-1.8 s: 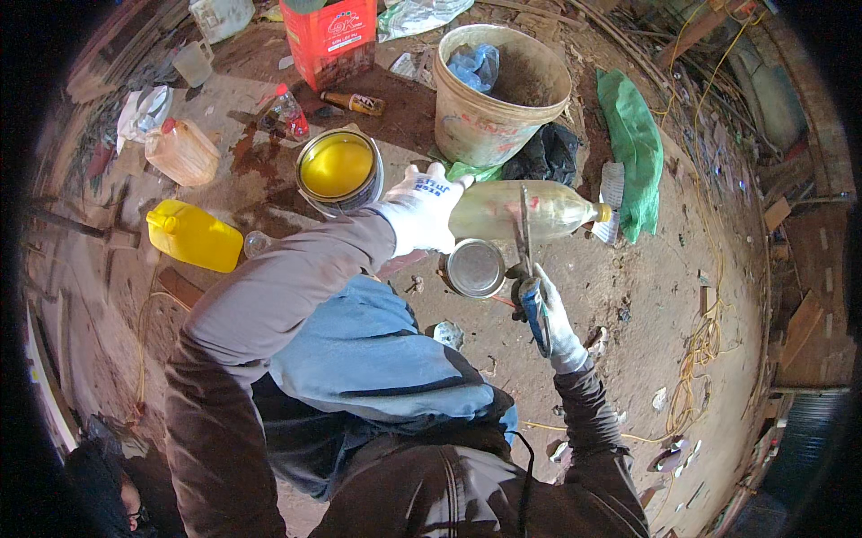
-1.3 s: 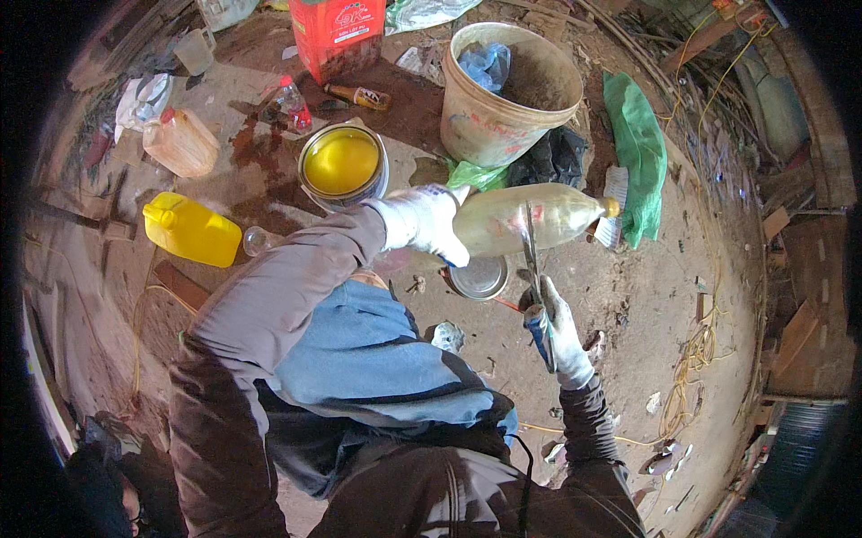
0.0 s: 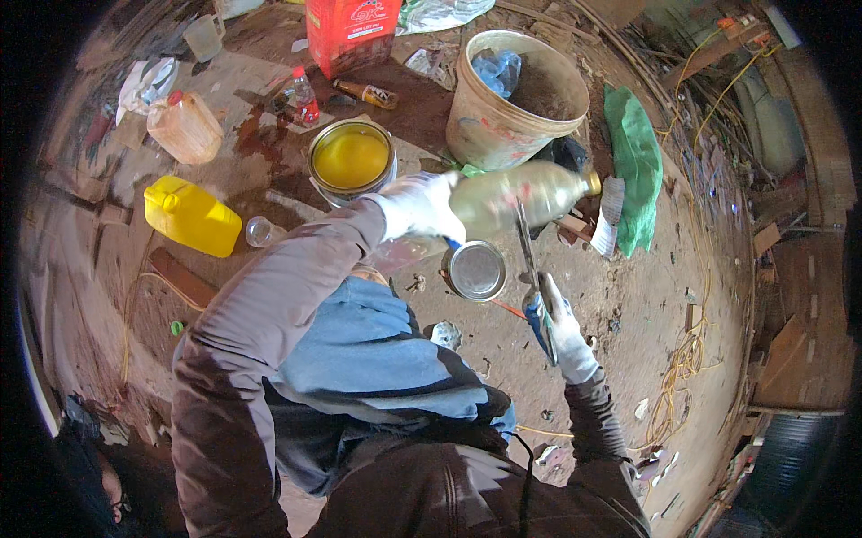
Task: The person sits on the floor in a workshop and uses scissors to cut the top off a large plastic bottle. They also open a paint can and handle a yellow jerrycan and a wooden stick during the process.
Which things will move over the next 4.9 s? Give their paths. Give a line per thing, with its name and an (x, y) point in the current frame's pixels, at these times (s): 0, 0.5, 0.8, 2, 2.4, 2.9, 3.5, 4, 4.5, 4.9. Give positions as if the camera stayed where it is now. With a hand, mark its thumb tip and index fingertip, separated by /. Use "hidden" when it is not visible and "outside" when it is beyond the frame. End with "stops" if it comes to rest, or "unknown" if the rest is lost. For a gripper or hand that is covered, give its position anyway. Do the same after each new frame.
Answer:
large clear plastic bottle with yellow cap: (490, 206) (494, 173) (507, 190) (489, 188) (484, 163) (486, 186) (489, 223) (519, 230) (509, 232) (520, 222)
left hand: (456, 240)/(446, 181) (462, 224)/(430, 173) (464, 228)/(455, 157) (450, 240)/(427, 192) (443, 225)/(443, 193) (422, 242)/(435, 240) (453, 242)/(454, 224) (478, 273)/(492, 187) (469, 284)/(462, 188) (473, 277)/(468, 179)
right hand: (524, 298)/(531, 280) (533, 295)/(551, 282) (522, 277)/(537, 267) (513, 272)/(529, 283) (525, 281)/(533, 276) (527, 288)/(549, 258) (519, 293)/(526, 298) (532, 295)/(529, 285) (523, 299)/(527, 286) (530, 295)/(530, 278)

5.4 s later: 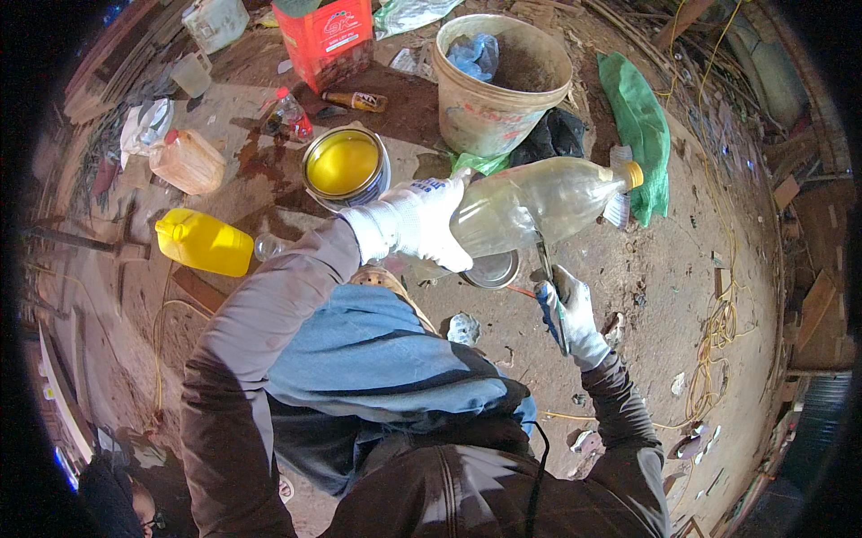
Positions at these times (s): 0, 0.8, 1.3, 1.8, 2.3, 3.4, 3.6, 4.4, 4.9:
large clear plastic bottle with yellow cap: (513, 208) (503, 170) (495, 178) (502, 188) (506, 189) (470, 234) (476, 241) (477, 261) (474, 261)
large metal scissors: (550, 274) (537, 247) (544, 255) (554, 256) (553, 256) (540, 271) (532, 273) (530, 285) (531, 290)
left hand: (464, 269)/(457, 171) (476, 222)/(446, 122) (460, 229)/(436, 142) (464, 249)/(455, 168) (464, 243)/(448, 152) (431, 281)/(455, 224) (435, 289)/(464, 244) (436, 306)/(454, 277) (432, 303)/(454, 279)
right hand: (535, 285)/(542, 272) (525, 246)/(523, 248) (534, 265)/(533, 263) (540, 268)/(558, 244) (535, 254)/(529, 252) (524, 293)/(533, 263) (527, 306)/(523, 276) (547, 320)/(528, 283) (543, 329)/(523, 293)

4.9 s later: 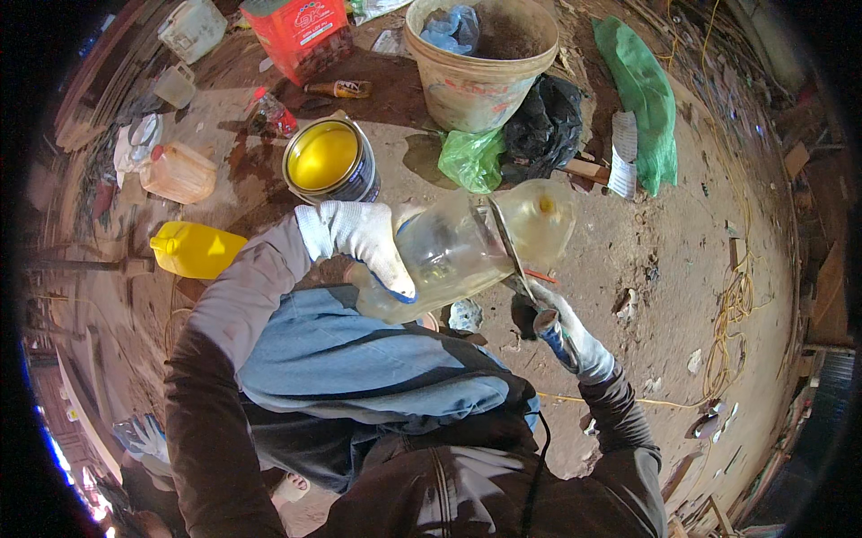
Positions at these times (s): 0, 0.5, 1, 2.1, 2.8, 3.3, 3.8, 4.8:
large clear plastic bottle with yellow cap: (454, 250) (451, 244) (474, 220) (469, 227) (453, 231) (459, 233) (472, 244) (482, 193)
large metal scissors: (521, 277) (518, 278) (522, 272) (506, 265) (500, 271) (506, 267) (514, 248) (542, 261)
left hand: (408, 300)/(435, 271) (405, 283)/(430, 232) (435, 257)/(444, 181) (435, 271)/(457, 206) (416, 270)/(436, 206) (428, 265)/(450, 193) (452, 303)/(466, 210) (444, 197)/(463, 169)
right hand: (534, 322)/(516, 279) (524, 306)/(497, 289) (539, 301)/(511, 274) (518, 298)/(500, 278) (508, 302)/(488, 286) (509, 296)/(499, 266) (511, 286)/(500, 258) (531, 282)/(554, 250)

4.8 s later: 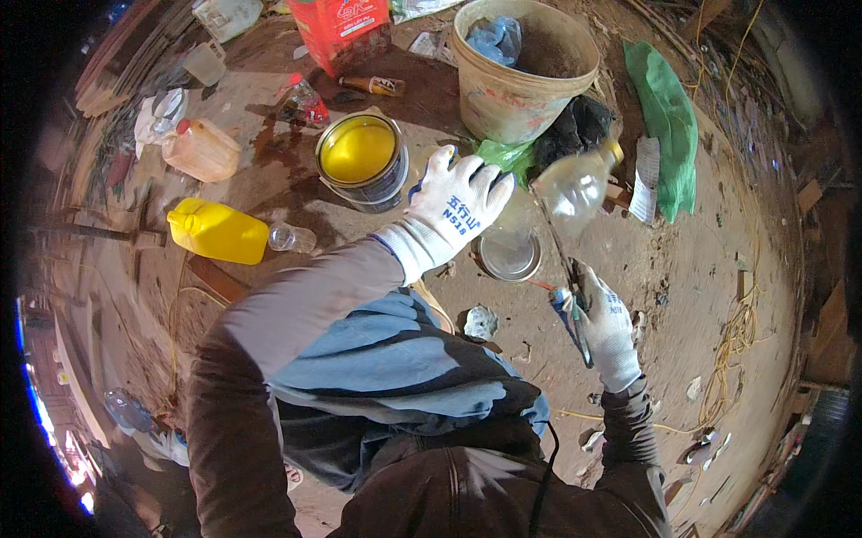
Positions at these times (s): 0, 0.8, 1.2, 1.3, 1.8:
large clear plastic bottle with yellow cap: (519, 204) (459, 220) (456, 233) (455, 237) (463, 246)
large metal scissors: (568, 276) (562, 293) (559, 290) (551, 284) (536, 267)
left hand: (481, 204)/(502, 179) (439, 255)/(471, 210) (424, 254)/(452, 226) (424, 260)/(450, 233) (425, 279)/(465, 233)
right hand: (557, 295)/(579, 267) (606, 327)/(547, 300) (602, 336)/(543, 322) (592, 328)/(538, 322) (572, 308)/(510, 286)

